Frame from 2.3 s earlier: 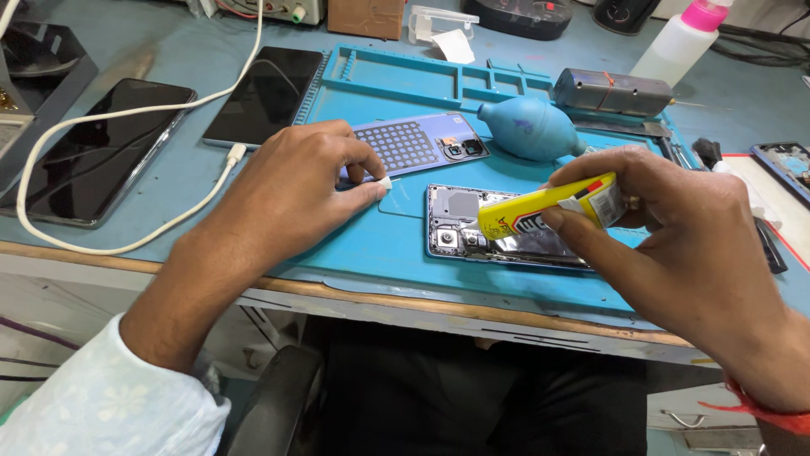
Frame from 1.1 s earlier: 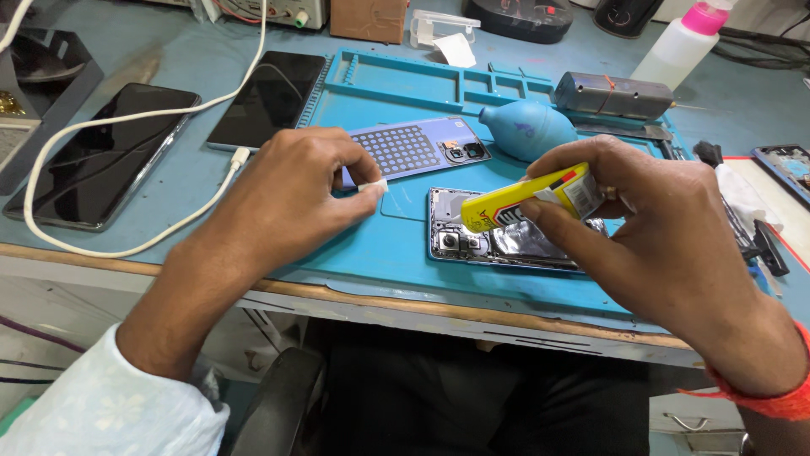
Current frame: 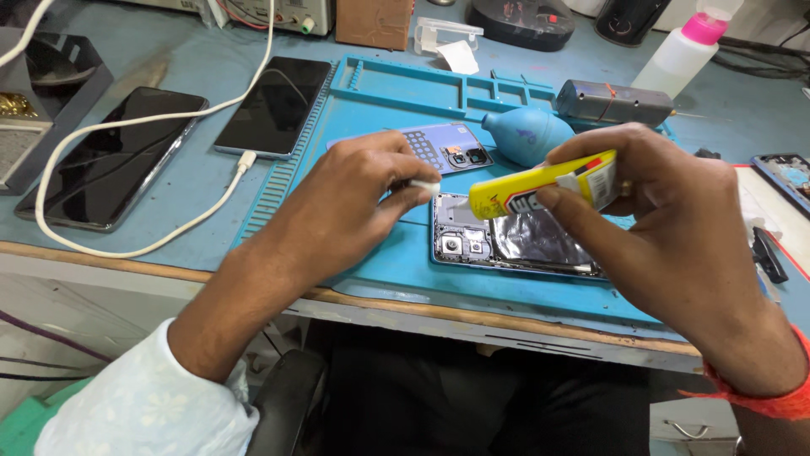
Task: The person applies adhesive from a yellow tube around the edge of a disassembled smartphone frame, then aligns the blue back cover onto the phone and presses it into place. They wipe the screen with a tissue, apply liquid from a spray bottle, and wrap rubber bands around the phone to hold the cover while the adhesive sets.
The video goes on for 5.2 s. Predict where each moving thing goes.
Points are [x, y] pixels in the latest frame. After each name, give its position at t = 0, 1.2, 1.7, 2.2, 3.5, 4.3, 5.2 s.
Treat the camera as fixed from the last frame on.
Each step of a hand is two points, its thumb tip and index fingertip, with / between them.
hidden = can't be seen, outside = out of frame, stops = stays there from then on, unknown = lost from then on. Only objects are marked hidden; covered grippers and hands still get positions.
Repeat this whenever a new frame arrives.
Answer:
yellow adhesive tube: [542, 189] [496, 189] [505, 186] [539, 201] [530, 214] [523, 109] [299, 61]
small white tube cap: [425, 186] [334, 176] [349, 170] [366, 205] hidden [362, 90] hidden
blue rubber air blower: [532, 136] [532, 136] [532, 136] [532, 136] [532, 136] [532, 136] [418, 129]
left hand: [438, 193]/[443, 174] [289, 167]/[310, 177] [314, 159]/[327, 166] [355, 216]/[346, 196] [394, 223]/[404, 197] [371, 96]/[383, 68] [283, 68]/[282, 29]
right hand: [546, 195]/[556, 157] [538, 159]/[505, 154] [548, 149]/[518, 147] [572, 182]/[563, 156] [550, 210]/[550, 189] [551, 89]/[547, 61] [390, 148]/[409, 83]

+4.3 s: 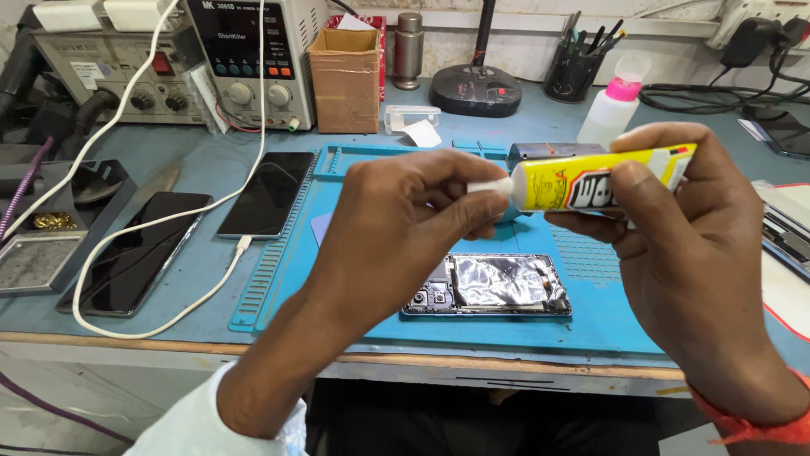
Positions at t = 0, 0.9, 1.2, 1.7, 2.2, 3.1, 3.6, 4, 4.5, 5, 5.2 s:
yellow adhesive tube: [595, 180] [367, 156] [351, 161] [347, 177] [347, 177] [347, 177] [347, 177] [347, 177] [347, 177] hidden hidden
small white tube cap: [490, 187] hidden hidden [308, 173] stops
blue rubber air blower: [504, 213] [462, 195] [458, 176] [442, 160] [424, 182] [400, 201] [395, 267] [416, 273] [489, 181] [542, 207] [574, 209]
blue phone back cover: [321, 228] [321, 228] [321, 228] [321, 228] [347, 234] [349, 241] [352, 242] [356, 243] [341, 232] [341, 174] [349, 180]
left hand: [505, 193]/[506, 171] [363, 165]/[358, 135] [347, 140]/[342, 132] [359, 189]/[369, 174] [373, 256]/[372, 191] [378, 261]/[376, 194] [379, 263]/[378, 200] [382, 263]/[380, 199] [362, 226]/[359, 163] [354, 165]/[347, 141] [364, 171]/[351, 136]
right hand: [631, 169]/[618, 149] [459, 216]/[464, 162] [452, 209]/[459, 156] [435, 194]/[442, 138] [420, 195]/[426, 161] [409, 221]/[406, 162] [412, 280]/[413, 226] [436, 280]/[426, 235] [505, 194]/[520, 114] [547, 223]/[559, 177] [572, 222]/[589, 179]

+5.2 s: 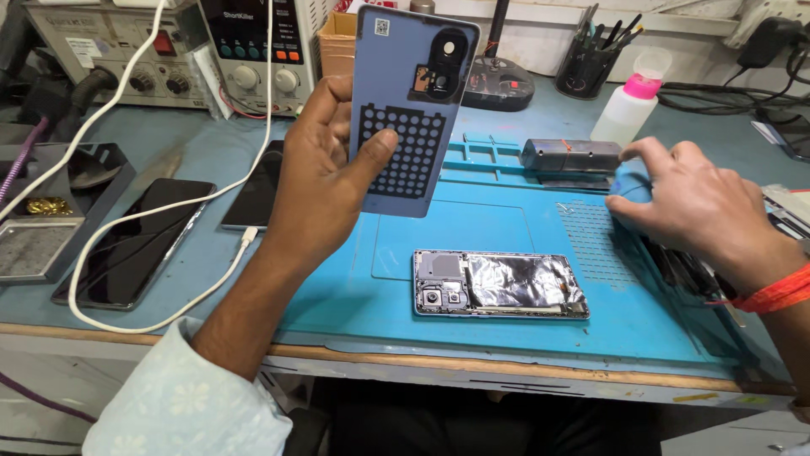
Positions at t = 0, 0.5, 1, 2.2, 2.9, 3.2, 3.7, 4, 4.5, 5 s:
blue rubber air blower: [630, 190] [632, 215] stops
blue phone back cover: [409, 111] [396, 116] [414, 116] [411, 149] [415, 141] [412, 141] [419, 135] [423, 131] [455, 73] [585, 107]
left hand: [396, 136]/[383, 94] [389, 141]/[374, 105] [403, 142]/[388, 107] [409, 165]/[400, 136] [406, 161]/[398, 127] [404, 160]/[396, 127] [410, 155]/[399, 121] [413, 152]/[401, 118] [439, 103]/[416, 87] [492, 142]/[504, 136]
right hand: [615, 208]/[636, 163] [575, 214]/[581, 201] [580, 183]/[585, 178] [511, 146]/[497, 133] [504, 139]/[493, 126] [503, 140]/[494, 129] [511, 143]/[494, 139] [510, 145]/[498, 143] [551, 88]/[440, 138] [720, 114]/[570, 140]

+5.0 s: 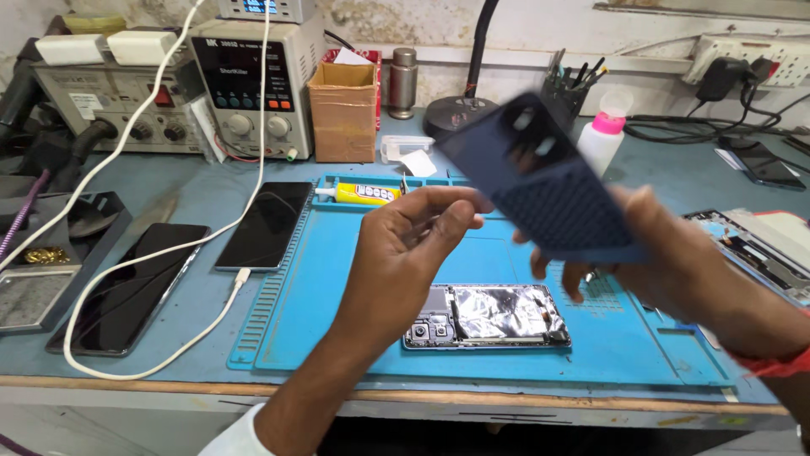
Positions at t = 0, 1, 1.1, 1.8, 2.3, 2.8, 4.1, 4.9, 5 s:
blue phone back cover: [544, 180] [626, 135] [629, 136] [511, 267] [491, 308] [491, 311] [483, 307] stops
smartphone body: [487, 317] [484, 315] [484, 315] [491, 334] [491, 334] [491, 334] hidden hidden hidden
left hand: [468, 210]/[479, 201] [509, 341]/[569, 348] [508, 340]/[567, 349] [431, 262]/[428, 206] [417, 356]/[421, 293] [422, 355]/[423, 294] [393, 339]/[428, 322] [433, 352]/[441, 256] [425, 350]/[437, 257]
right hand: [651, 191]/[538, 200] [726, 142]/[593, 162] [732, 143]/[595, 161] [552, 307]/[518, 254] [520, 345]/[482, 296] [523, 349]/[484, 299] [479, 357]/[451, 337] [475, 321]/[445, 275] [465, 312]/[443, 256]

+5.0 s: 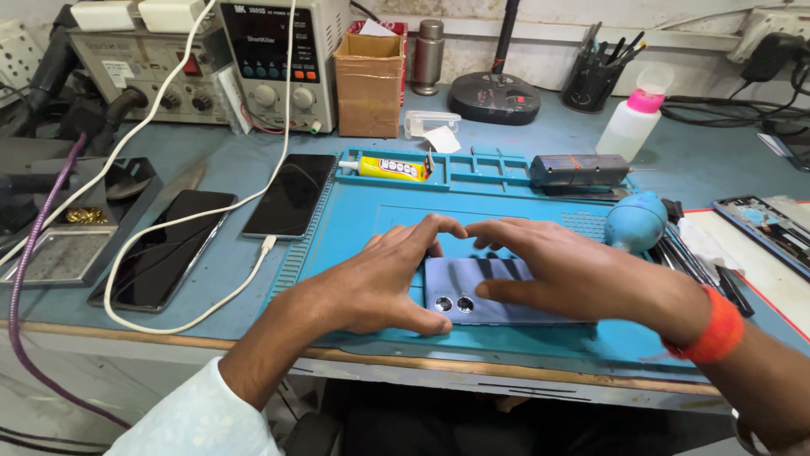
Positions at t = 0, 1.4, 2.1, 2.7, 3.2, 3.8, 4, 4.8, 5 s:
blue phone back cover: [500, 290] [518, 254] [514, 260] [514, 257] [511, 245] [507, 235] [503, 230] [478, 219] [473, 239]
smartphone body: hidden [527, 246] [522, 252] [524, 249] [519, 239] [515, 229] [511, 227] [489, 214] [484, 233]
left hand: [439, 328]/[454, 237] [512, 238]/[509, 193] [504, 239]/[512, 203] [500, 226]/[508, 199] [506, 230]/[516, 164] [498, 199]/[505, 145] [496, 208]/[498, 137] [452, 223]/[427, 168] [445, 251]/[441, 168]
right hand: [481, 293]/[460, 236] [546, 235]/[551, 202] [540, 242]/[535, 216] [568, 233]/[534, 216] [566, 203]/[533, 200] [547, 194]/[522, 184] [540, 211]/[523, 190] [515, 244]/[509, 224] [503, 258]/[501, 237]

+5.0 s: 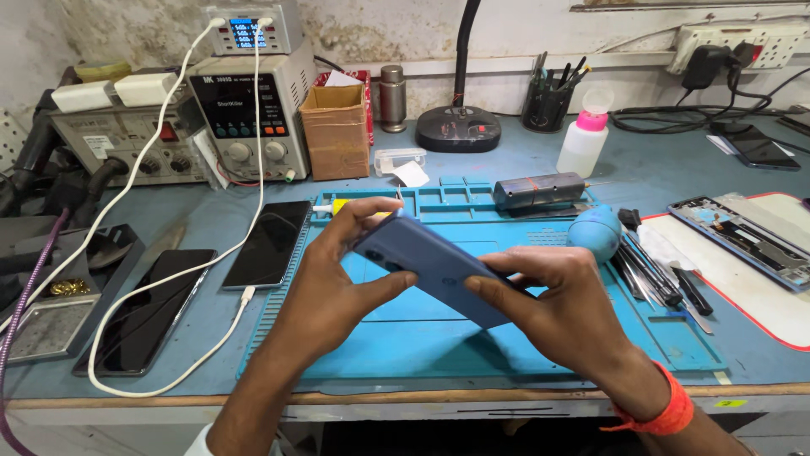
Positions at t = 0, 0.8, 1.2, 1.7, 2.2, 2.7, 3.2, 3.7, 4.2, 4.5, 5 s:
blue phone back cover: [440, 270] [439, 309] [437, 314] [449, 288] [503, 256] [482, 286] [487, 292] [487, 292] [493, 290] [494, 292] [487, 294]
smartphone body: [443, 266] [439, 302] [437, 307] [448, 282] [503, 252] [484, 279] [490, 284] stops
left hand: [416, 284]/[401, 211] [407, 311]/[399, 295] [398, 321]/[391, 304] [404, 314]/[410, 280] [467, 306]/[457, 288] [468, 259]/[463, 221] [473, 262]/[468, 240] [471, 270]/[467, 244] [483, 276]/[472, 242] [486, 277]/[470, 255] [476, 270]/[467, 251]
right hand: [471, 284]/[468, 264] [475, 316]/[469, 294] [493, 320]/[483, 299] [508, 266]/[505, 250] [539, 212]/[532, 196] [493, 254]/[491, 234] [530, 262]/[519, 239] [546, 265]/[521, 248] [539, 259]/[521, 242] [520, 270]/[516, 249] [544, 271]/[519, 251]

